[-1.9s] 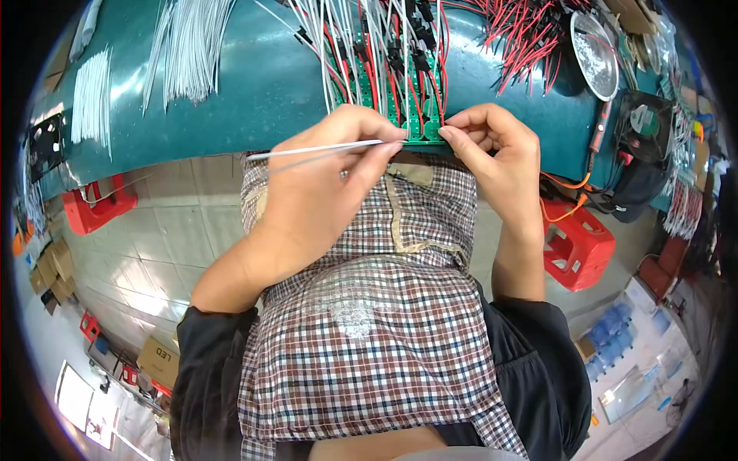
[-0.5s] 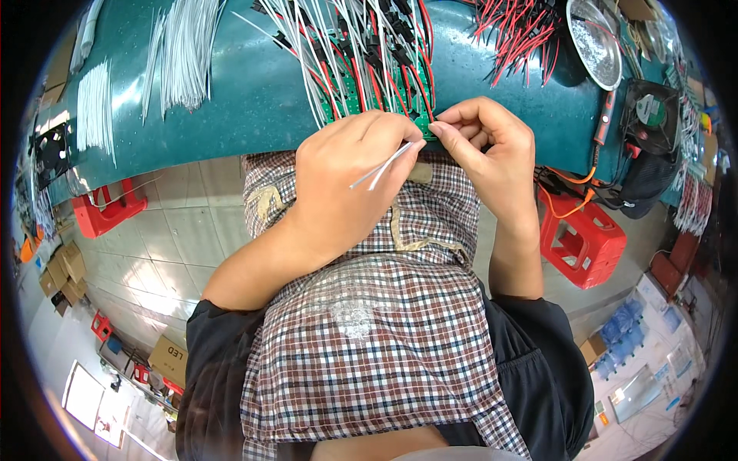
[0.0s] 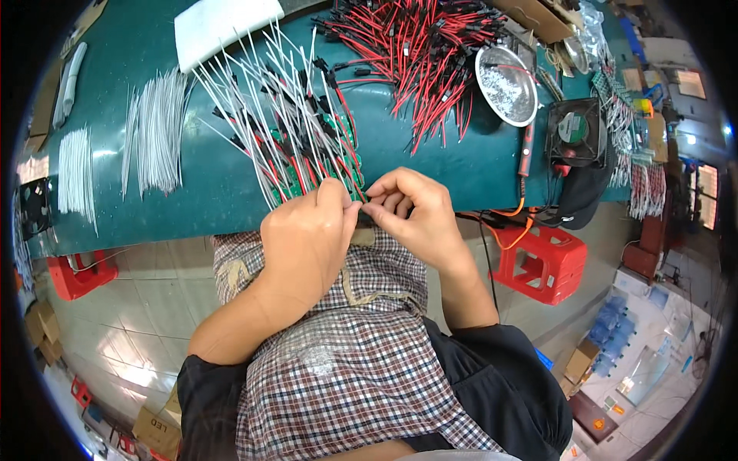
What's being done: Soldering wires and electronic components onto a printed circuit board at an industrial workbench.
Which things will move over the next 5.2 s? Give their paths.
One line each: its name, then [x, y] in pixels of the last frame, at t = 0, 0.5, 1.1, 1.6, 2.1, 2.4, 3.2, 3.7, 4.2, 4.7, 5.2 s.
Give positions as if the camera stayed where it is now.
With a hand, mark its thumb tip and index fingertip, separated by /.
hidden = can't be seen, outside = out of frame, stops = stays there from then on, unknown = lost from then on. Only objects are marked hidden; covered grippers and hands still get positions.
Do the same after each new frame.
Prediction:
green circuit board panel with wires: [317, 159] [321, 163] [317, 166] [260, 170] [260, 170] hidden hidden [266, 137] [216, 183] [215, 164] [244, 163]
white foam pad: [227, 23] [227, 23] outside [438, 106] [349, 149] [333, 146] [322, 143] [276, 109] [207, 164] [210, 150] [239, 158]
dark metal bar with red end: [302, 5] [302, 5] [302, 5] [302, 5] [302, 5] [302, 5] [302, 5] [302, 5] [302, 5] [302, 5] [262, 28]
left hand: [354, 208]/[338, 210] [261, 153]/[240, 154] [159, 38]/[149, 18] [255, 218]/[271, 163] [259, 155]/[260, 127] [243, 156]/[244, 126] [377, 211]/[369, 139] [378, 241]/[282, 95] [268, 252]/[265, 216] [287, 222]/[268, 177] [261, 214]/[274, 180]
right hand: [369, 207]/[376, 195] [365, 199]/[389, 193] [365, 207]/[388, 199] [466, 178]/[483, 127] [378, 170]/[385, 140] [358, 162]/[385, 147] [361, 170]/[366, 130] [340, 254]/[375, 62] [254, 199]/[251, 115] [255, 188]/[234, 126] [232, 50]/[227, 37]

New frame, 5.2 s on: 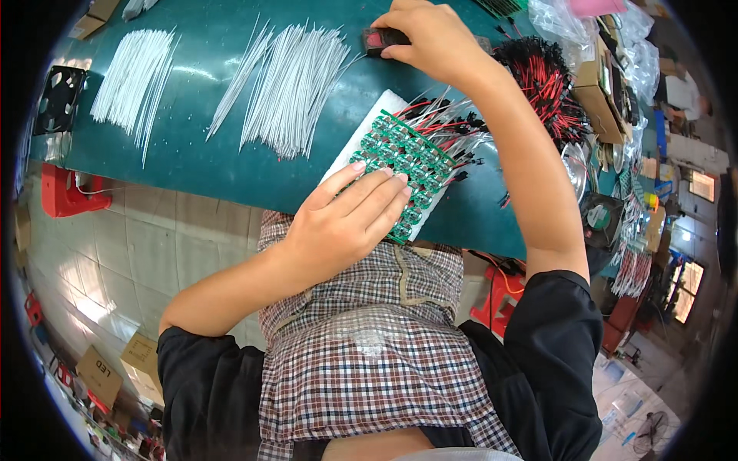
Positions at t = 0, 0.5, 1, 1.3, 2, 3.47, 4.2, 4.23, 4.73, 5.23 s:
dark metal bar with red end: [417, 43] [457, 102] [459, 100] [461, 96] [451, 100] stops
thin silver solder wire: hidden hidden hidden hidden [387, 263] [278, 302] [424, 294] [425, 293] [421, 282] [423, 280]
right hand: [390, 49]/[387, 32] [463, 133]/[433, 118] [460, 127]/[430, 118] [461, 125]/[428, 117] [415, 274]/[397, 262] [441, 343]/[430, 337] [447, 297]/[449, 293] [447, 296]/[450, 293] [572, 216]/[575, 200] [567, 224]/[567, 205]

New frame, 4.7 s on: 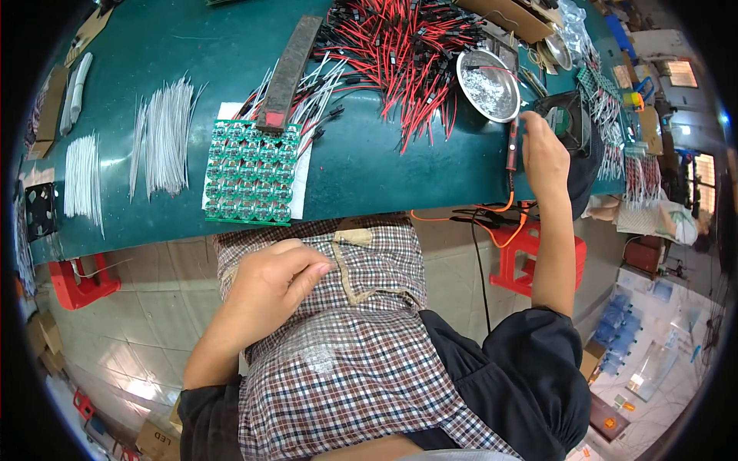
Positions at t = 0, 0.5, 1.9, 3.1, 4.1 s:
grey and red soldering iron: [512, 145] [517, 148] [493, 184] [370, 219] [382, 213]
thin silver solder wire: [334, 266] [334, 264] [297, 237] [295, 230] [288, 232]
left hand: [323, 269]/[323, 265] [322, 268]/[323, 261] [290, 253]/[284, 249] [287, 243]/[284, 237] [285, 248]/[281, 245]
right hand: [527, 136]/[520, 116] [526, 148]/[515, 126] [491, 167]/[507, 152] [361, 229]/[358, 204] [382, 216]/[379, 197]

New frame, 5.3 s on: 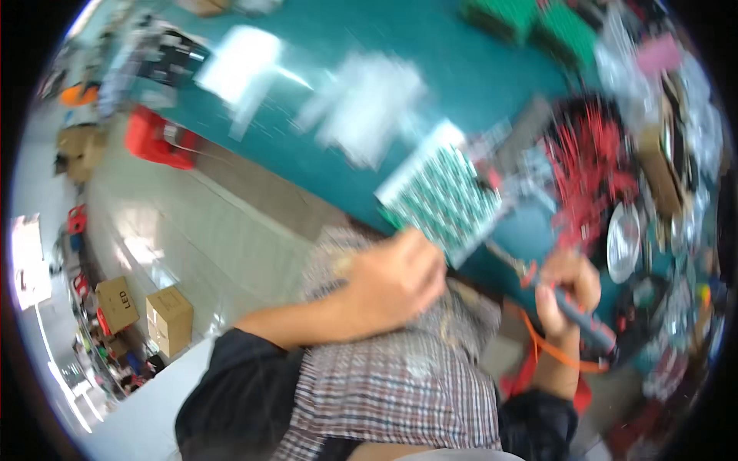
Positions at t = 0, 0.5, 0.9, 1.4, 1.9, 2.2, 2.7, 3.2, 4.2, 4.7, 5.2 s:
grey and red soldering iron: [559, 300] [562, 274] [558, 279] [560, 297] [551, 290] [549, 284] [560, 283] [560, 273] [575, 253] [583, 249] [569, 256]
thin silver solder wire: hidden hidden hidden hidden [465, 245] [465, 238] [463, 243] [478, 226] [490, 214] [487, 216] [478, 212]
left hand: [433, 269]/[434, 266] [445, 255]/[436, 251] [449, 259]/[438, 254] [430, 252]/[433, 250] [445, 252]/[449, 250] [448, 250]/[448, 248] [446, 251]/[448, 248] [459, 238]/[457, 236] [475, 223]/[473, 218] [471, 224]/[469, 220] [459, 218]/[462, 216]
right hand: [536, 285]/[548, 279] [539, 265]/[554, 246] [532, 263]/[558, 254] [533, 276]/[557, 266] [523, 280]/[539, 271] [519, 274]/[534, 264] [534, 276]/[548, 264] [536, 260]/[549, 252] [550, 241]/[563, 232] [559, 240]/[571, 232] [544, 242]/[558, 237]

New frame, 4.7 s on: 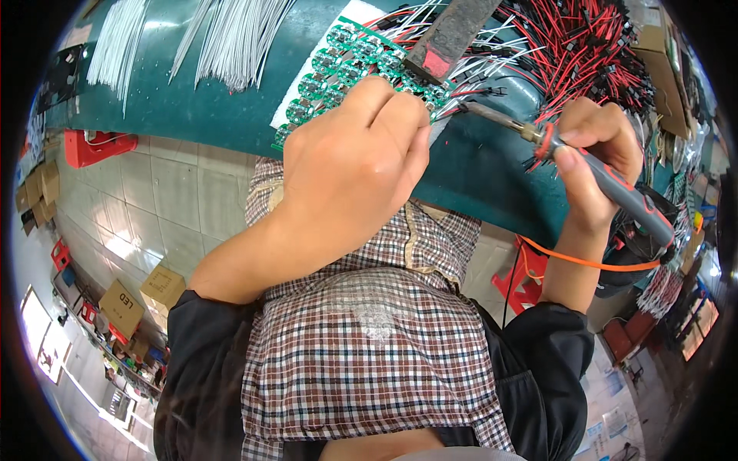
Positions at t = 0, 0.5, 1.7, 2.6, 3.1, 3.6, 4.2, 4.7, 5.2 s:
grey and red soldering iron: [585, 168] [564, 176] [561, 170] [552, 191] [521, 196] [541, 186] [529, 204] [528, 205] [505, 216]
thin silver solder wire: [436, 120] [421, 116] [420, 109] [400, 142] [394, 144] [384, 160] [390, 148] [390, 151] [378, 167]
left hand: [415, 134]/[409, 129] [394, 128]/[396, 126] [397, 124]/[395, 118] [376, 156]/[375, 152] [371, 163]/[370, 160] [364, 173]/[363, 170] [365, 163]/[367, 162] [370, 168]/[368, 169] [361, 184]/[357, 183]
right hand: [549, 152]/[566, 141] [527, 154]/[547, 147] [515, 152]/[536, 138] [507, 175]/[527, 163] [474, 185]/[497, 171] [500, 167]/[519, 155] [494, 186]/[513, 177] [491, 189]/[509, 179] [460, 206]/[483, 191]

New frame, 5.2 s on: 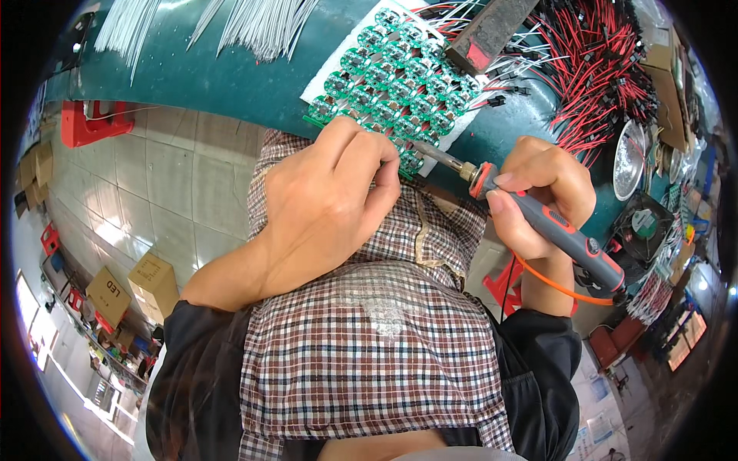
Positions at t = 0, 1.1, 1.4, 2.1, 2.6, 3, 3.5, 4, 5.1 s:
grey and red soldering iron: [528, 207] [513, 224] [531, 232] [502, 209] [527, 201] [519, 189] [544, 176] [566, 168] [568, 142]
thin silver solder wire: [404, 152] [394, 167] [382, 166] [379, 152] [388, 137] [392, 138] [403, 117] [399, 117] [431, 81]
left hand: [383, 169]/[382, 167] [369, 174]/[373, 172] [367, 183]/[367, 180] [363, 166]/[357, 164] [365, 151]/[364, 152] [371, 151]/[368, 149] [384, 134]/[380, 132] [384, 135]/[378, 128] [402, 92]/[406, 89]
right hand: [485, 196]/[509, 182] [468, 212]/[493, 199] [492, 215]/[514, 207] [454, 198]/[476, 182] [482, 180]/[503, 168] [475, 175]/[496, 160] [502, 157]/[525, 146] [530, 147]/[548, 139] [532, 119]/[555, 116]

